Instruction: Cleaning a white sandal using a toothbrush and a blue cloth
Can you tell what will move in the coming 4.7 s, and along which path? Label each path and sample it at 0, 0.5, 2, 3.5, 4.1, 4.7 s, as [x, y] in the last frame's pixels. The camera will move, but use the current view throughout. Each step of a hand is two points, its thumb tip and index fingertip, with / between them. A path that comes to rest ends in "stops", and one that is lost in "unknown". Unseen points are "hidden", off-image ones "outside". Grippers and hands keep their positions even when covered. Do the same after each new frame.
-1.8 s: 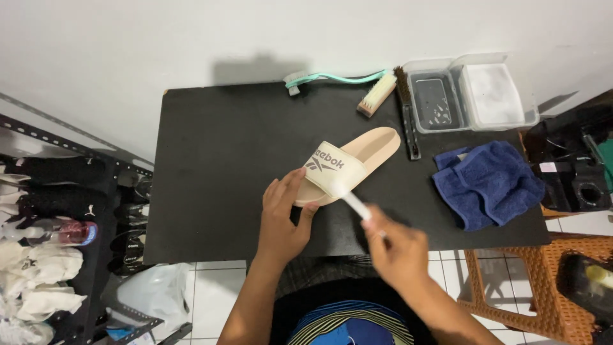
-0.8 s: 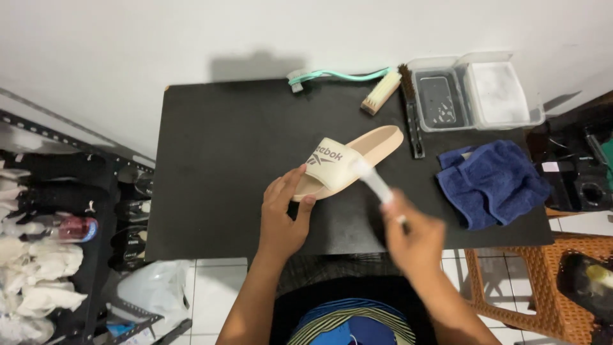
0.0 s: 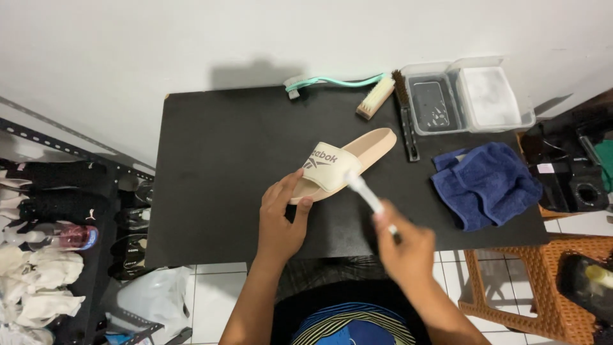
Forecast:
beige and white Reebok sandal: [341, 166] [342, 165] [343, 166] [348, 167] [352, 169] [359, 170]
white and teal toothbrush: [371, 199] [351, 205] [378, 185] [374, 191] [372, 190] [365, 203]
left hand: [311, 197]/[301, 171] [309, 199]/[303, 171] [323, 207]/[303, 171] [340, 217]/[305, 172] [341, 218]/[309, 175] [341, 218]/[315, 186]
right hand: [380, 220]/[378, 213] [361, 221]/[357, 203] [389, 206]/[383, 196] [380, 204]/[379, 199] [385, 208]/[383, 209] [380, 224]/[376, 206]

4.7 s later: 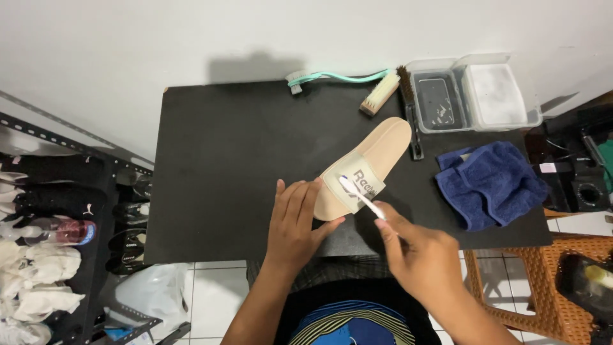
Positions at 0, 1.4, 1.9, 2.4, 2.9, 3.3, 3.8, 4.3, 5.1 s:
beige and white Reebok sandal: [363, 170] [367, 175] [368, 174] [369, 173] [365, 173] [362, 171] [359, 168] [355, 167] [346, 165]
white and teal toothbrush: [369, 203] [392, 175] [386, 192] [366, 204] [374, 203] [387, 194] [370, 205] [365, 206] [362, 197]
left hand: [344, 218]/[317, 185] [340, 215]/[331, 194] [341, 216]/[331, 195] [341, 215]/[330, 194] [340, 215]/[326, 191] [341, 214]/[325, 190] [340, 213]/[319, 188] [339, 212]/[314, 185] [338, 210]/[302, 173]
right hand: [384, 225]/[380, 207] [410, 194]/[406, 179] [399, 211]/[404, 217] [386, 225]/[378, 204] [389, 226]/[385, 204] [399, 213]/[396, 208] [382, 224]/[380, 206] [376, 225]/[376, 205] [371, 211]/[371, 221]

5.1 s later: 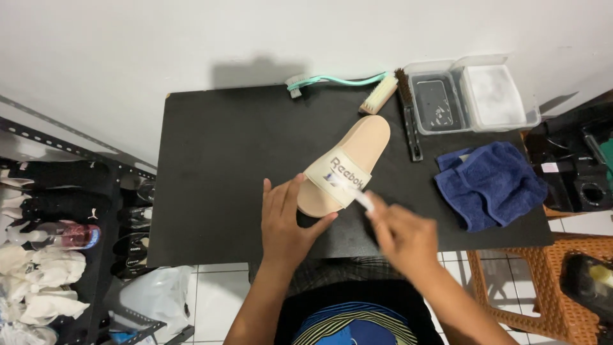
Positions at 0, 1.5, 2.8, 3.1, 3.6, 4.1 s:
white and teal toothbrush: [361, 198] [373, 184] [371, 192] [370, 193] [365, 204] [377, 198]
right hand: [370, 212]/[370, 223] [381, 203]/[383, 207] [379, 210]/[382, 215] [378, 210]/[378, 214] [378, 220]/[369, 200] [389, 218]/[383, 207]

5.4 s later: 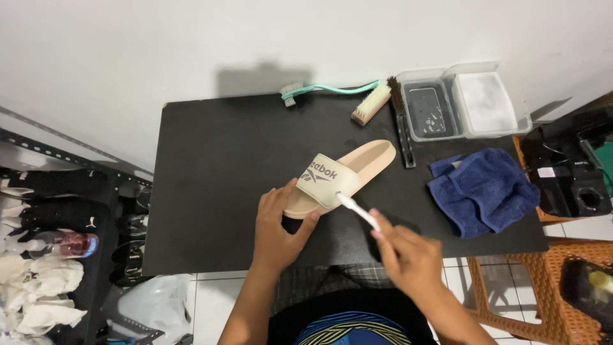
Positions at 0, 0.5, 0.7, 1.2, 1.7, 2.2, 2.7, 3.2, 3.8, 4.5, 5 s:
beige and white Reebok sandal: [338, 179] [338, 178] [339, 179] [339, 179] [338, 178] [339, 178] [340, 179] [343, 185] [360, 189] [363, 192] [339, 189]
white and teal toothbrush: [364, 215] [360, 218] [366, 206] [375, 195] [356, 213] [364, 206] [365, 206] [369, 210] [373, 204] [390, 189] [513, 152]
left hand: [316, 213]/[297, 180] [315, 211]/[296, 181] [315, 212]/[298, 181] [316, 212]/[297, 179] [316, 213]/[296, 181] [315, 212]/[297, 179] [318, 214]/[297, 180] [331, 228]/[300, 182] [335, 229]/[324, 208] [337, 237]/[334, 222] [326, 232]/[299, 198]
right hand: [379, 233]/[373, 216] [372, 237]/[368, 219] [377, 226]/[376, 205] [385, 214]/[384, 195] [368, 234]/[368, 213] [373, 231]/[373, 211] [374, 228]/[372, 212] [377, 227]/[376, 228] [390, 224]/[384, 203] [409, 213]/[406, 193] [526, 173]/[522, 153]

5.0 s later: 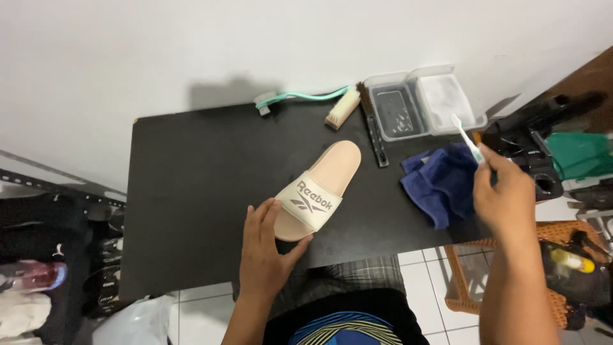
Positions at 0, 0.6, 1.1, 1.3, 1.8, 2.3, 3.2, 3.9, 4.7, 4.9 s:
beige and white Reebok sandal: [317, 192] [317, 189] [317, 187] [317, 188] [316, 189] [314, 190] [315, 209] [329, 191] [324, 195] [323, 200]
white and teal toothbrush: [470, 145] [469, 121] [462, 118] [463, 124] [464, 112] stops
blue cloth: [443, 184] [443, 184] [443, 184] [443, 184] [443, 184] [429, 179] [303, 189] [320, 206] [365, 214] [339, 180]
right hand: [484, 164]/[480, 146] [481, 129]/[481, 121] [478, 128]/[472, 118] [467, 129]/[468, 121] [495, 151]/[522, 132] [427, 198]/[443, 166] [331, 191]/[303, 179] [335, 224]/[304, 213] [399, 220]/[374, 194] [370, 183]/[333, 157]

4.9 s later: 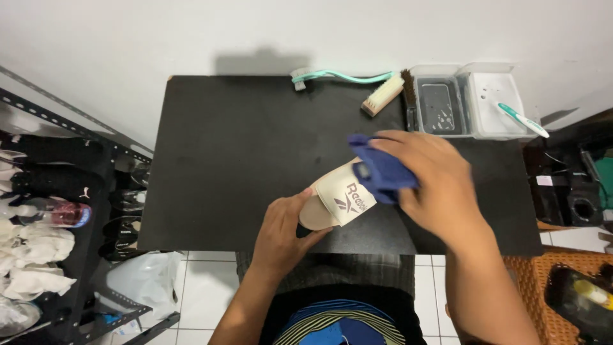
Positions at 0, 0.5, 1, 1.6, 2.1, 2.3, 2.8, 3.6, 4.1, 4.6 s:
beige and white Reebok sandal: [349, 188] [353, 176] [345, 180] [346, 180] [344, 180] stops
blue cloth: [385, 172] [359, 195] [366, 209] [414, 199] [387, 192] [397, 195] [459, 205] [450, 204] [479, 194] [483, 190]
left hand: [330, 224]/[308, 194] [328, 225]/[303, 187] [328, 223]/[300, 181] [332, 230]/[302, 190] [330, 226]/[303, 191] [328, 224]/[302, 191] [326, 223]/[298, 191] [325, 222]/[301, 193] [326, 222]/[299, 188] [329, 223]/[297, 185]
right hand: [407, 179]/[373, 146] [344, 217]/[322, 198] [373, 245]/[350, 209] [426, 225]/[403, 190] [399, 220]/[379, 184] [399, 214]/[390, 186] [476, 202]/[468, 201] [424, 229]/[460, 185] [467, 209]/[481, 189] [513, 162]/[535, 157]

